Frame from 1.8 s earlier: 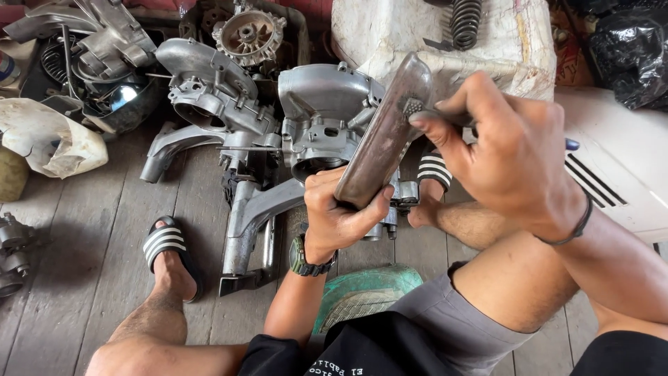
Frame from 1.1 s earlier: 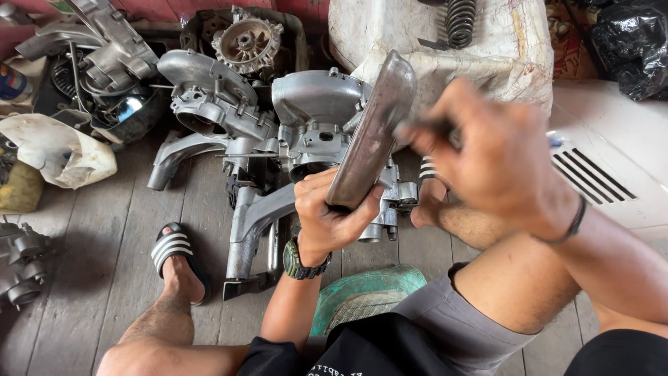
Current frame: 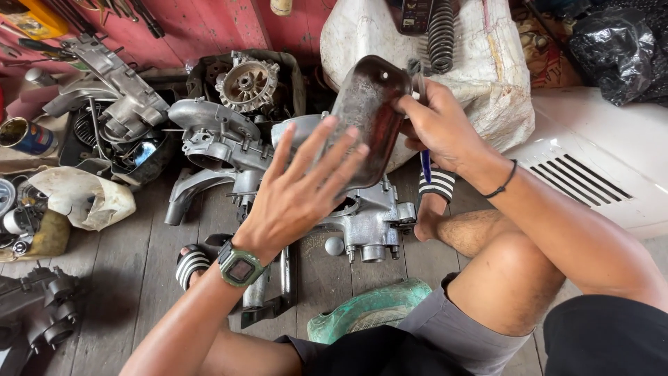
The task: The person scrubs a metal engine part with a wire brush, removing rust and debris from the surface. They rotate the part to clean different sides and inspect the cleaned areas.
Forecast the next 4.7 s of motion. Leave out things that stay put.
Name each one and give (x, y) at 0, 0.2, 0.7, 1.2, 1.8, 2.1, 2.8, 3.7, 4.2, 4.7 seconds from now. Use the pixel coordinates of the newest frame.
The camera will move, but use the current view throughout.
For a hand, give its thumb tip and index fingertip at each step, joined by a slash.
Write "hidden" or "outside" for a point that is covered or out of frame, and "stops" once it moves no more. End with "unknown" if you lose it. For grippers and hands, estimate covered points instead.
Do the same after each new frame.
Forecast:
oblong metal engine cover: (369, 117) (345, 126) (319, 133) (303, 151) (323, 159) (317, 162) (296, 197) (283, 196) stops
small blue-handled wire brush: (422, 115) (415, 120) (384, 128) (365, 131) (382, 135) (386, 159) (346, 205) (349, 163) (343, 200) (354, 163)
left hand: (347, 179)/(365, 146) (338, 184)/(273, 107) (298, 184)/(303, 159) (236, 160)/(294, 141) (289, 165)/(312, 140) (287, 168)/(305, 133) (272, 204)/(292, 174) (254, 201)/(294, 170) (259, 207)/(293, 173) (257, 203)/(299, 171)
right hand: (397, 102)/(394, 99) (390, 111)/(391, 110) (355, 118)/(352, 118) (340, 120)/(342, 132) (377, 131)/(371, 131) (372, 167)/(377, 158) (370, 207)/(359, 211) (370, 180)/(355, 167) (367, 211)/(355, 211) (379, 180)/(364, 172)

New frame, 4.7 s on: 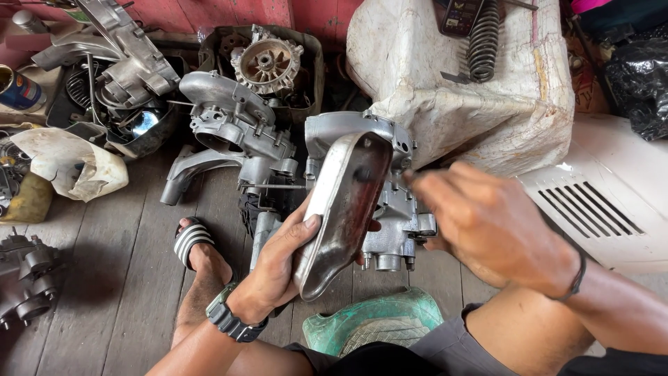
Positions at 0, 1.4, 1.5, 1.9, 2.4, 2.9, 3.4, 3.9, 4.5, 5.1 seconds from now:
small blue-handled wire brush: (412, 180) (406, 205) (389, 224) (398, 211) (407, 200) (397, 215) (409, 188) (402, 206) (389, 224) (401, 201)
right hand: (439, 202)/(423, 191) (432, 217)/(411, 209) (417, 240)/(403, 235) (434, 224)/(411, 220) (430, 220)/(415, 207) (426, 229)/(413, 225) (425, 210)/(420, 204) (433, 219)/(414, 217) (416, 241)/(403, 238) (436, 217)/(414, 212)

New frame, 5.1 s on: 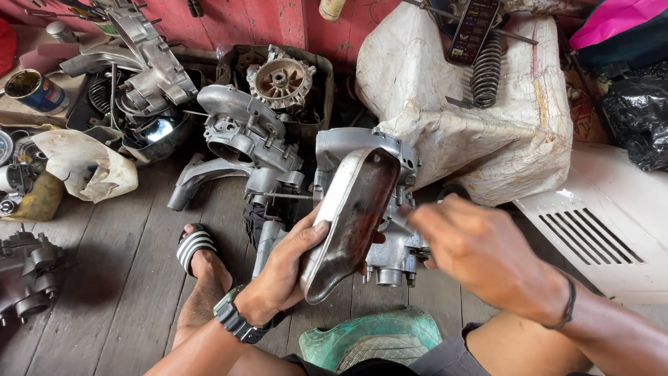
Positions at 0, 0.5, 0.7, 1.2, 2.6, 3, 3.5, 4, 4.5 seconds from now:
small blue-handled wire brush: (405, 213) (401, 223) (403, 220) (402, 225) (416, 200) (435, 201) (410, 225) (438, 194) (419, 217)
left hand: (326, 225)/(360, 200) (328, 228)/(362, 204) (327, 226)/(362, 201) (325, 226)/(358, 200) (332, 229)/(365, 203) (335, 233)/(368, 205) (338, 230)/(358, 198) stops
right hand: (438, 230)/(417, 224) (434, 236)/(411, 227) (436, 234)/(417, 228) (438, 233)/(420, 232) (440, 219)/(425, 208) (415, 204)/(439, 200) (403, 233)/(413, 224) (422, 210)/(430, 198) (414, 226)/(423, 221)

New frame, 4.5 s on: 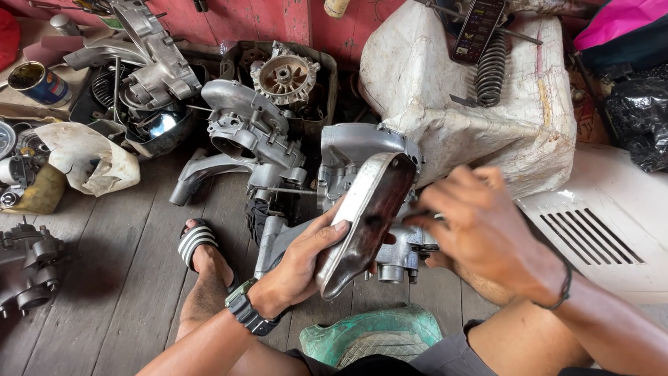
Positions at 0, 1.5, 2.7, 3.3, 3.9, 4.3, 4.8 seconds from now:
small blue-handled wire brush: (424, 212) (426, 198) (431, 195) (434, 208) (444, 185) (433, 208) (444, 194)
left hand: (348, 225)/(374, 196) (337, 222)/(370, 200) (342, 221)/(373, 193) (338, 213)/(378, 206) (334, 211)/(376, 196) (338, 212)/(380, 216) (332, 216)/(369, 199)
right hand: (419, 221)/(428, 216) (427, 203)/(425, 202) (410, 222)/(407, 208) (405, 219)/(407, 208) (408, 195)/(426, 190) (396, 226)/(400, 216) (435, 211)/(422, 189)

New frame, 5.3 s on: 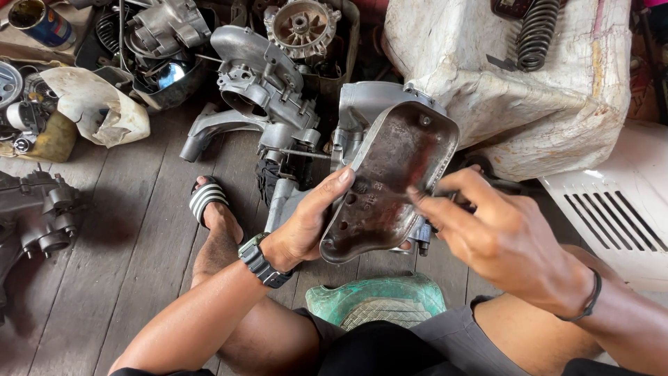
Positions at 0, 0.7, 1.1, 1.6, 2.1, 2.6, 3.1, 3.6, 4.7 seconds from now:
oblong metal engine cover: (390, 181) (392, 184) (391, 185) (393, 185) (391, 186) (391, 187) (396, 196) (393, 190) (394, 187)
small blue-handled wire brush: (444, 198) (460, 183) (464, 173) (456, 187) (459, 189) (481, 164) (459, 191) (480, 170) (473, 174)
left hand: (352, 173)/(395, 173) (362, 192)/(383, 176) (364, 197)/(385, 175) (360, 184)/(389, 175) (357, 174)/(393, 177) (362, 186)/(385, 172) (374, 197)/(393, 186) (367, 188)/(390, 176) (367, 185)/(386, 174)
right hand: (434, 218)/(420, 198) (436, 200)/(432, 174) (448, 183)/(449, 161) (430, 201)/(424, 175) (430, 205)/(424, 178) (460, 174)/(460, 155) (441, 205)/(429, 190) (453, 172)/(451, 159) (446, 180)/(434, 178)

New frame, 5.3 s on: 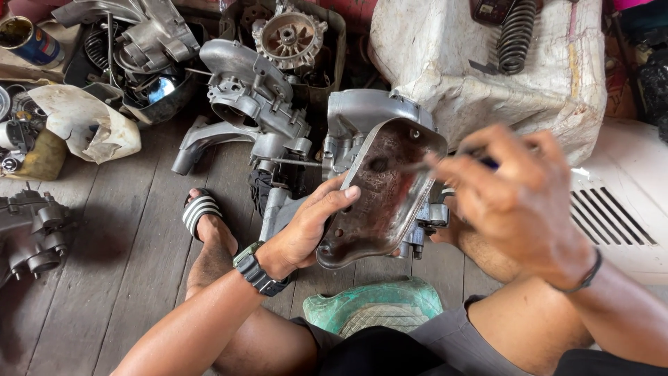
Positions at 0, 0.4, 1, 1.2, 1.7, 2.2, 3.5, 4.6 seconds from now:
small blue-handled wire brush: (467, 160) (444, 187) (457, 174) (465, 165) (450, 178) (454, 176) (443, 182) (460, 167)
left hand: (353, 190)/(371, 179) (356, 191)/(376, 182) (357, 194)/(371, 180) (360, 197)/(376, 179) (361, 195)/(379, 183) (366, 198)/(385, 186) (354, 192)/(374, 181) (353, 191)/(370, 180)
right hand: (448, 166)/(437, 157) (425, 209)/(415, 187) (445, 187)/(422, 176) (440, 186)/(425, 173) (431, 203)/(414, 189) (430, 204)/(413, 189) (415, 217)/(411, 189) (417, 198)/(421, 175)

